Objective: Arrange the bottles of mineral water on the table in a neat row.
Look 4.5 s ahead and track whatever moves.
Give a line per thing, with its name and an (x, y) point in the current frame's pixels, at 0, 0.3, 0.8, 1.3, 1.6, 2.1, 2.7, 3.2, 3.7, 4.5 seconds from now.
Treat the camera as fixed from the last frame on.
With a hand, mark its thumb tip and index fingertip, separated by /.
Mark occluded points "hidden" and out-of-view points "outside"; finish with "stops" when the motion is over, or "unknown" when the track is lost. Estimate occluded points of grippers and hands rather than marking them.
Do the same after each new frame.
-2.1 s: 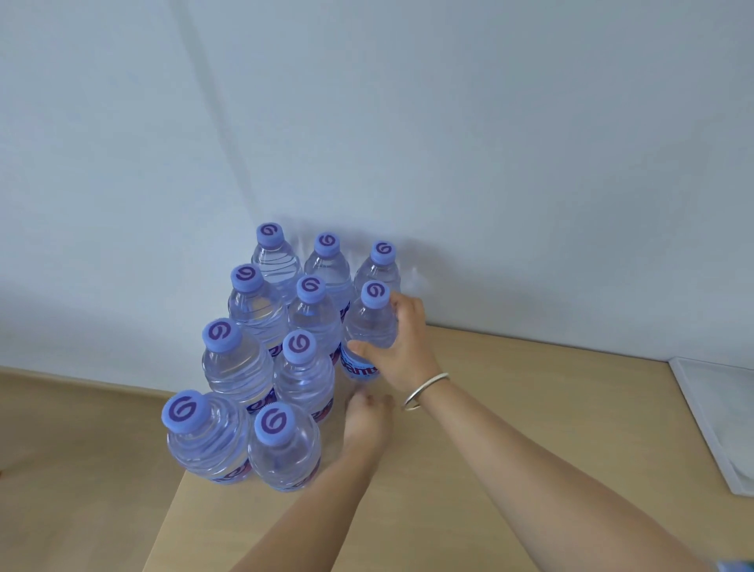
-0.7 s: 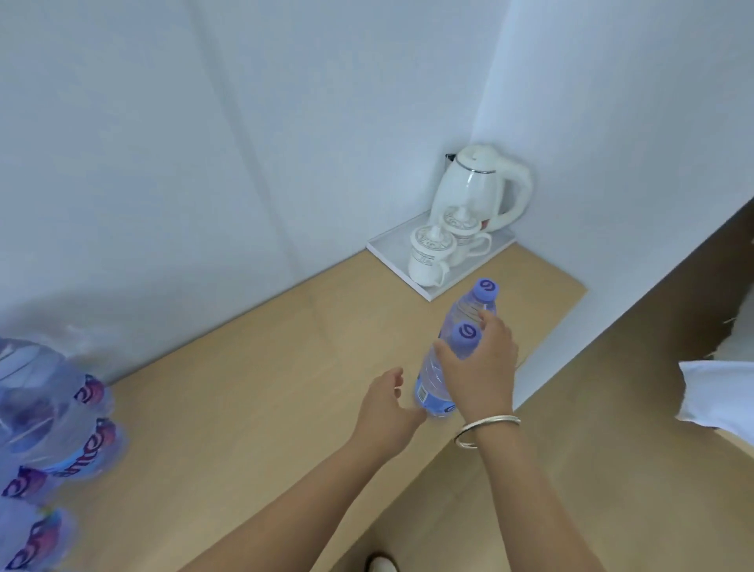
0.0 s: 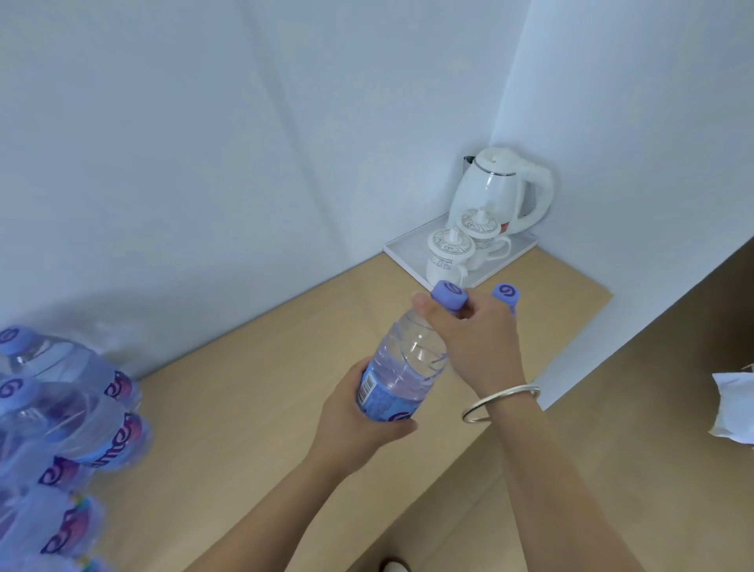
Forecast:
clear water bottle with blue cap: (408, 356) (338, 365) (230, 405) (98, 482) (70, 475) (104, 472) (121, 460) (93, 473) (101, 463) (101, 463)
left hand: (414, 429)/(390, 366) (357, 446)/(353, 417) (242, 536)/(268, 461) outside/(150, 516) (122, 571)/(121, 518) (162, 541)/(139, 503) (181, 504)/(122, 496) unknown
right hand: (416, 292)/(458, 323) (329, 302)/(338, 295) (168, 325)/(223, 325) outside/(64, 423) outside/(7, 422) (92, 486)/(62, 435) (76, 503)/(52, 440) (89, 485)/(52, 434) (101, 476)/(108, 392) (482, 319)/(526, 291)

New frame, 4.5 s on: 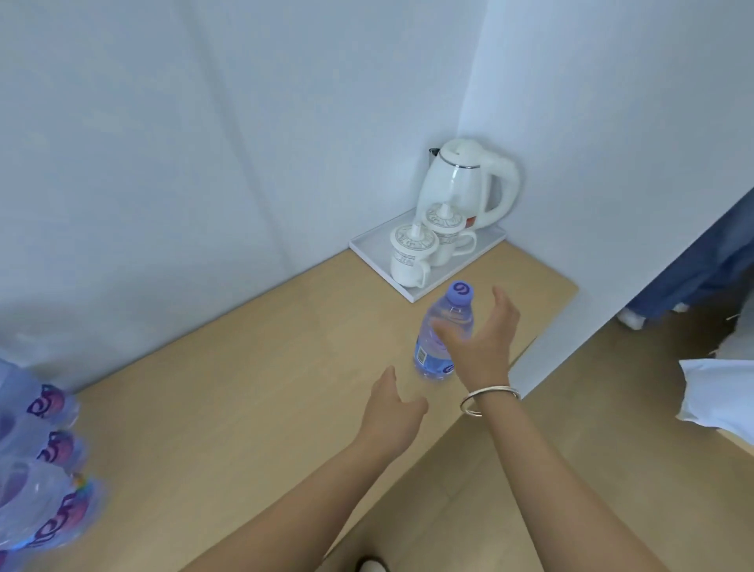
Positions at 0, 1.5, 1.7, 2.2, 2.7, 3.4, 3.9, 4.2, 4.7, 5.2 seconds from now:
clear water bottle with blue cap: (443, 333) (173, 428) (110, 469) outside outside outside (48, 558) (40, 563) outside outside
left hand: (421, 397)/(390, 360) outside/(157, 512) outside outside outside outside outside outside outside outside
right hand: (433, 319)/(479, 287) (52, 397)/(93, 379) outside/(35, 404) outside outside outside outside/(27, 522) outside/(7, 543) outside/(1, 467) outside

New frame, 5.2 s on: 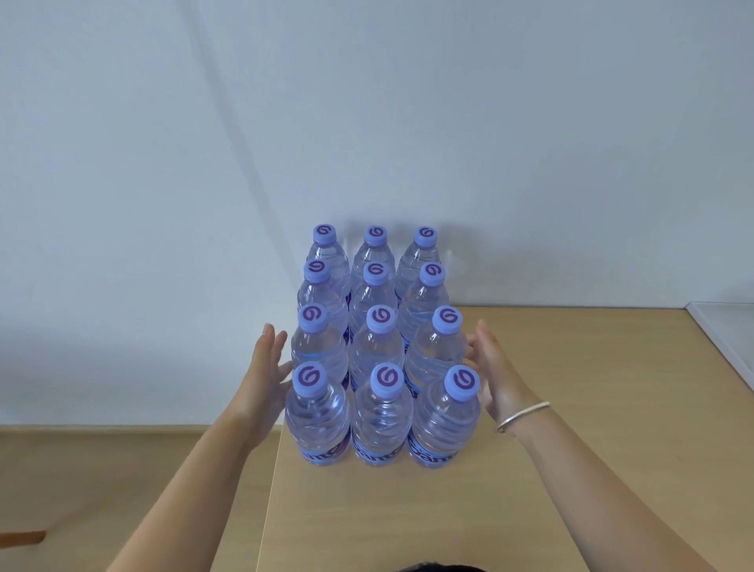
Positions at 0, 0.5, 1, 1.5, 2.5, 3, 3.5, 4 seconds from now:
left hand: (273, 319)/(299, 322) (306, 291)/(338, 305) (303, 255)/(322, 288) (309, 255)/(335, 280) (357, 443)/(334, 385) (392, 434)/(304, 328) (406, 439)/(327, 332) (381, 463)/(375, 365)
right hand: (473, 312)/(436, 325) (436, 279)/(405, 292) (449, 256)/(431, 280) (430, 248)/(407, 275) (417, 469)/(424, 406) (432, 447)/(464, 324) (432, 441)/(434, 320) (411, 395)/(434, 303)

